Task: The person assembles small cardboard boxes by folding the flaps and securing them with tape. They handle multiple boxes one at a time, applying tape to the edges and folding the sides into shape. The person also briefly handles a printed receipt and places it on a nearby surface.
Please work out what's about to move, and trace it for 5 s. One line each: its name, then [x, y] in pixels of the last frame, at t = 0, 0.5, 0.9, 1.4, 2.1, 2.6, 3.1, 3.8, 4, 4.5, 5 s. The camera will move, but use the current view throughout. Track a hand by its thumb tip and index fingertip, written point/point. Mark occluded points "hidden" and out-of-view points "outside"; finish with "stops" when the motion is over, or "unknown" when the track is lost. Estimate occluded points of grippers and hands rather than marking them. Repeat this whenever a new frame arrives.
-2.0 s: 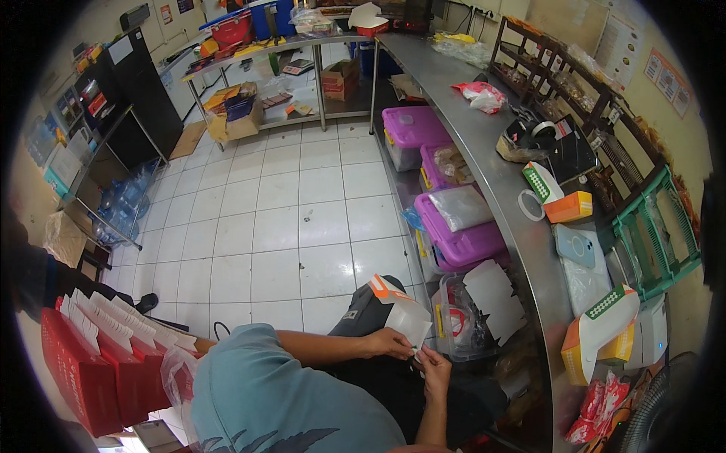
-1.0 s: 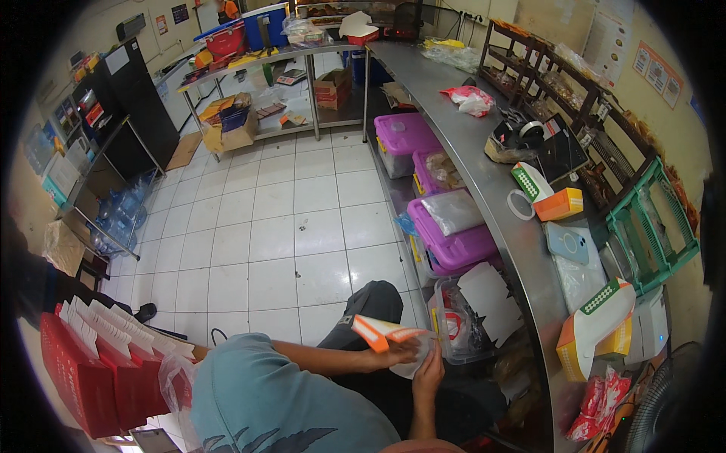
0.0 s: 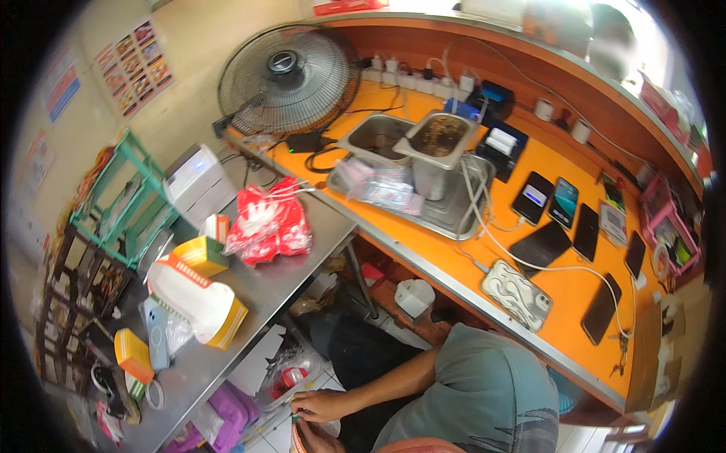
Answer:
white, orange and green cardboard food box: [309, 433] [300, 437] [281, 443] [269, 427] [315, 401] [286, 401] [245, 434] [316, 442] [311, 430] [296, 436] outside
left hand: [306, 420]/[301, 413] [307, 430]/[307, 427] [304, 435]/[307, 431] [291, 423]/[286, 420] [313, 407]/[303, 401] [291, 418]/[281, 412] [272, 439]/[251, 435] [286, 434]/[286, 432] [287, 425]/[286, 430] [290, 425]/[280, 422] [298, 442]/[286, 442]
right hand: [301, 417]/[298, 412] [309, 427]/[303, 424] [311, 429]/[312, 426] [307, 430]/[289, 412] [531, 14]/outside outside outside/[166, 450] [299, 418]/[283, 418] [287, 399]/[279, 397] [288, 409]/[283, 408] [299, 431]/[291, 431]

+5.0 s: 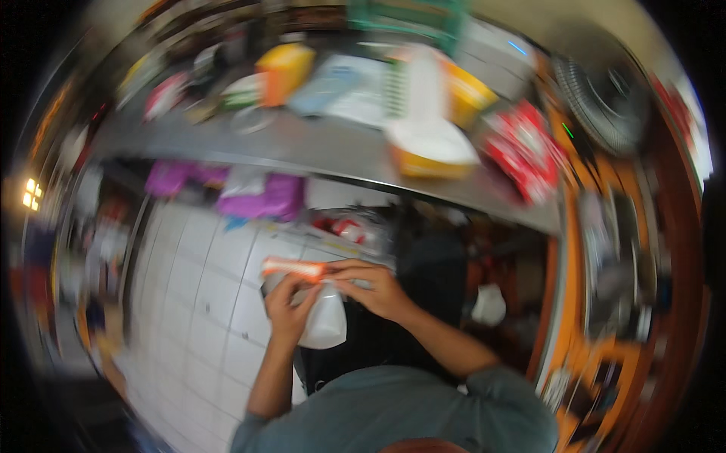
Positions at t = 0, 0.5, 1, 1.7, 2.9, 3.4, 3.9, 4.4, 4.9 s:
white, orange and green cardboard food box: [309, 297] [307, 294] [305, 284] [283, 271] [318, 306] [294, 287] [319, 286] [327, 298] [338, 302]
left hand: [318, 286]/[311, 275] [313, 282]/[305, 272] [327, 280]/[320, 271] [316, 278]/[312, 263] [330, 313]/[341, 304] [305, 290]/[294, 273] [302, 264]/[299, 249] [311, 293]/[313, 266] [306, 273]/[306, 256]
right hand: [339, 284]/[332, 276] [338, 279]/[331, 274] [341, 278]/[339, 271] [330, 275]/[330, 269] [330, 319]/[313, 265] [314, 299]/[317, 282] [333, 279]/[338, 278] [312, 292]/[340, 252] [325, 270]/[339, 273]

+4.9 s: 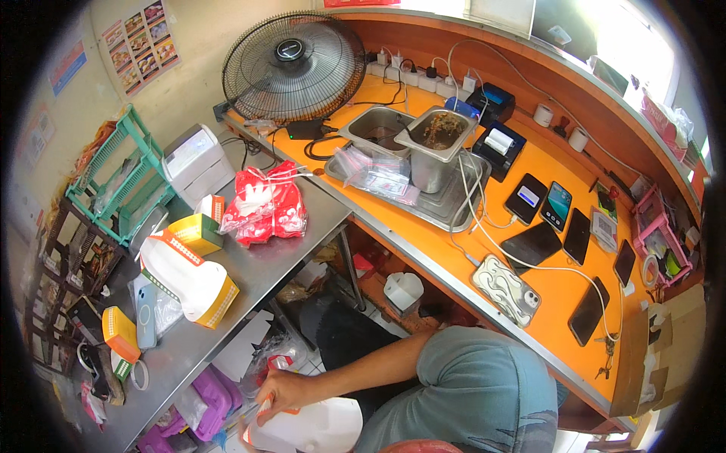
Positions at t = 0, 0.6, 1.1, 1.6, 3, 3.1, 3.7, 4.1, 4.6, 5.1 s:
white, orange and green cardboard food box: [301, 425] [293, 441] [310, 422] [324, 423] [334, 440] [337, 443] [324, 437] [331, 429] [329, 447] [308, 431]
white, orange and green cardboard food box: [188, 277] [187, 282] [307, 414] [324, 418] [342, 437] [345, 440] hidden hidden hidden hidden
white, orange and green cardboard food box: [198, 230] [198, 230] [198, 230] [198, 230] [308, 422] [327, 422] [321, 435] [326, 430] [329, 443] hidden
white, orange and green cardboard food box: [120, 341] [120, 341] [120, 341] [120, 341] [120, 341] [120, 341] [120, 341] [120, 341] [112, 320] [306, 422]
left hand: [267, 429]/[256, 420] [264, 447]/[272, 444] [289, 422]/[295, 410] [301, 419]/[307, 406] [306, 425]/[312, 417] [309, 425]/[316, 417] [304, 425]/[298, 415] [298, 423]/[305, 415] outside/[302, 427] [293, 425]/[303, 412]
right hand: [261, 421]/[273, 412] [230, 323]/[218, 307] [347, 439]/[333, 439] [364, 436]/[359, 430] [346, 428]/[328, 433] [355, 433]/[341, 438] [287, 418]/[260, 391] [272, 417]/[271, 408] [130, 320]/[121, 319] [330, 430]/[313, 433]

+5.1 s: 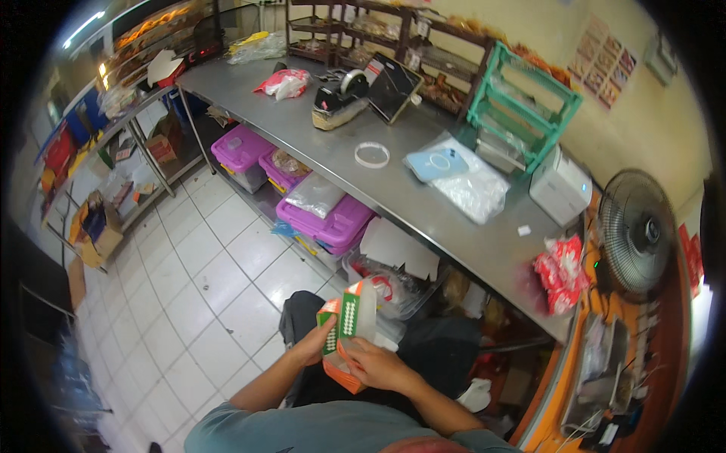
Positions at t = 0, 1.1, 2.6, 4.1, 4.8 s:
white, orange and green cardboard food box: [329, 334] [344, 344] [536, 206] stops
white, orange and green cardboard food box: [353, 337] [354, 346] [554, 204] stops
white, orange and green cardboard food box: hidden hidden hidden [332, 302] [355, 291]
left hand: [335, 319]/[348, 326] [341, 318]/[340, 301] [387, 272]/[386, 265] [366, 347]/[368, 344] [368, 357]/[377, 343]
right hand: [355, 365]/[345, 348] [360, 347]/[364, 330] [409, 317]/[415, 308] [372, 341]/[374, 332] [371, 353]/[391, 317]

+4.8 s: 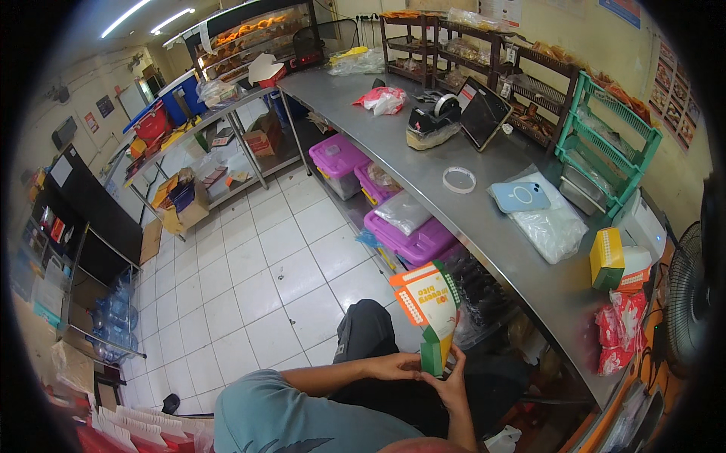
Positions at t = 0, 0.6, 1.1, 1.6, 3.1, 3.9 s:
white, orange and green cardboard food box: [429, 311] [403, 326] [410, 345] [402, 351] [428, 343] [410, 341]
left hand: [419, 378]/[432, 367] [420, 353]/[422, 348] [419, 346]/[418, 338] [430, 362]/[434, 353] [407, 326]/[406, 324] [421, 340]/[422, 330]
right hand: [422, 375]/[454, 345] [435, 368]/[437, 344] [444, 354]/[443, 353] [437, 360]/[438, 359] [435, 360]/[441, 346] [440, 353]/[440, 345]

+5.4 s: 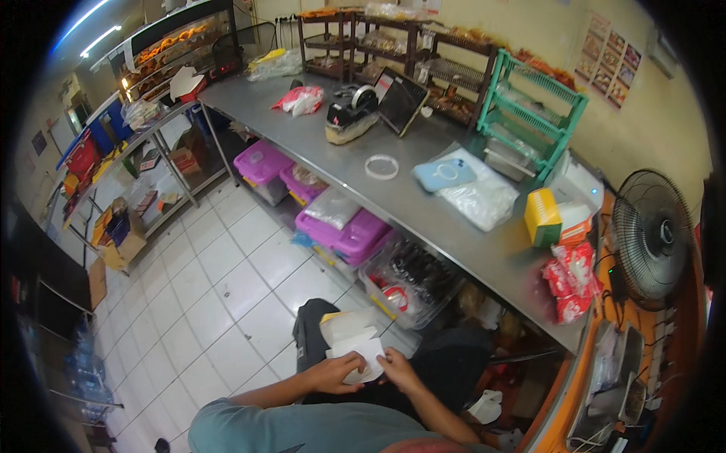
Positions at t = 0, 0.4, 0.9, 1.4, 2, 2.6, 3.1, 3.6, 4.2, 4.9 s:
white, orange and green cardboard food box: [353, 343] [348, 336] [327, 346] [325, 330] [352, 327] [363, 345] [343, 352] [350, 362] [347, 364] [355, 371]
left hand: [360, 387]/[357, 373] [374, 362]/[371, 366] [367, 351]/[371, 352] [358, 354]/[364, 352] [364, 361]/[357, 361] [354, 381]/[356, 369] [355, 353]/[359, 355] [360, 360]/[365, 356] [359, 359]/[363, 355] [341, 334]/[354, 337]
right hand: [376, 356]/[375, 356] [383, 353]/[386, 350] [372, 361]/[370, 352] [368, 350]/[367, 345] [378, 337]/[389, 315] [390, 339]/[388, 338] [373, 354]/[374, 349] [373, 354]/[374, 351] [369, 359]/[368, 354] [371, 356]/[367, 339]

